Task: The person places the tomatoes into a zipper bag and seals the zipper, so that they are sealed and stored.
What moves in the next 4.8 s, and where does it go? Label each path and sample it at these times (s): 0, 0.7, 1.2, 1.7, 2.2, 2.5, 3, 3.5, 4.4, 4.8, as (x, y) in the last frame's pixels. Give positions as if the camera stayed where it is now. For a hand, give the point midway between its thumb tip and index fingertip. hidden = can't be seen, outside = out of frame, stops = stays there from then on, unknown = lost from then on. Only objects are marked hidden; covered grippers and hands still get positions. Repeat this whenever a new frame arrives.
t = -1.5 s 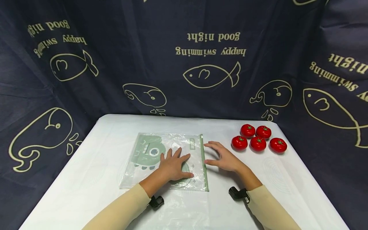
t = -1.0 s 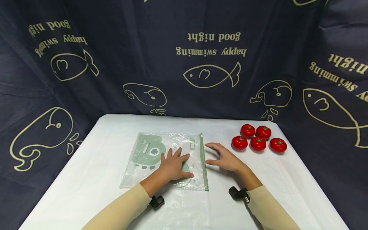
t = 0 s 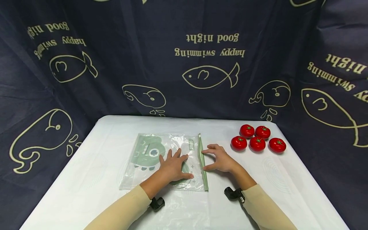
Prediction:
left hand: (191, 167) (190, 167) (192, 167) (197, 165) (202, 165) (199, 163) (195, 166) stops

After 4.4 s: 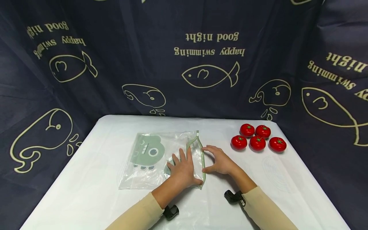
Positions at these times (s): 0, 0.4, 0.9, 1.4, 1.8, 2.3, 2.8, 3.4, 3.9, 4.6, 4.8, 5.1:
right hand: (203, 160) (203, 160) (208, 160) (217, 159) (228, 157) (243, 154) (259, 146) (275, 139) (279, 139) stops

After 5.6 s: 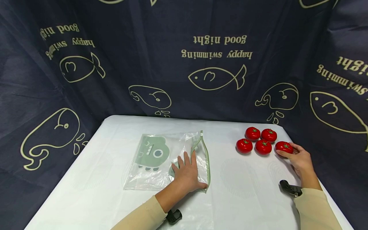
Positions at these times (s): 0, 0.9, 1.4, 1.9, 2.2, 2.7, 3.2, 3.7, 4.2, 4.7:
red tomato: (284, 149) (285, 152) (284, 155) (279, 157) (276, 158) (267, 161) (255, 162) (245, 161) (235, 159) (225, 156)
right hand: (287, 146) (287, 148) (286, 151) (281, 154) (277, 155) (269, 159) (258, 161) (248, 159) (238, 159) (227, 157)

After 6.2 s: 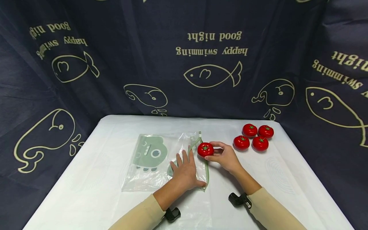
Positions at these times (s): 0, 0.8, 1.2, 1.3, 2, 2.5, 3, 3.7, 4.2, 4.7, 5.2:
red tomato: (205, 150) (202, 150) (201, 151) (200, 150) (197, 148) (193, 146) stops
right hand: (208, 151) (204, 151) (203, 151) (203, 151) (201, 151) (199, 149) (200, 149) (212, 146) (227, 144) (241, 140) (258, 135)

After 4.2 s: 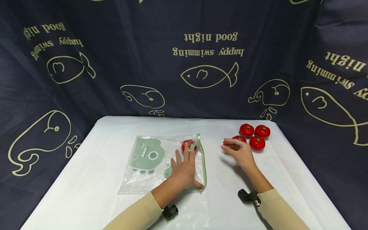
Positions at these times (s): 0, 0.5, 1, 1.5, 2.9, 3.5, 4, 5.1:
red tomato: (257, 143) (257, 143) (257, 143) (257, 143) (256, 145) (256, 147) (253, 148) (245, 153)
right hand: (224, 144) (238, 140) (255, 135) (258, 136) (258, 143) (257, 145) (255, 148) (248, 153)

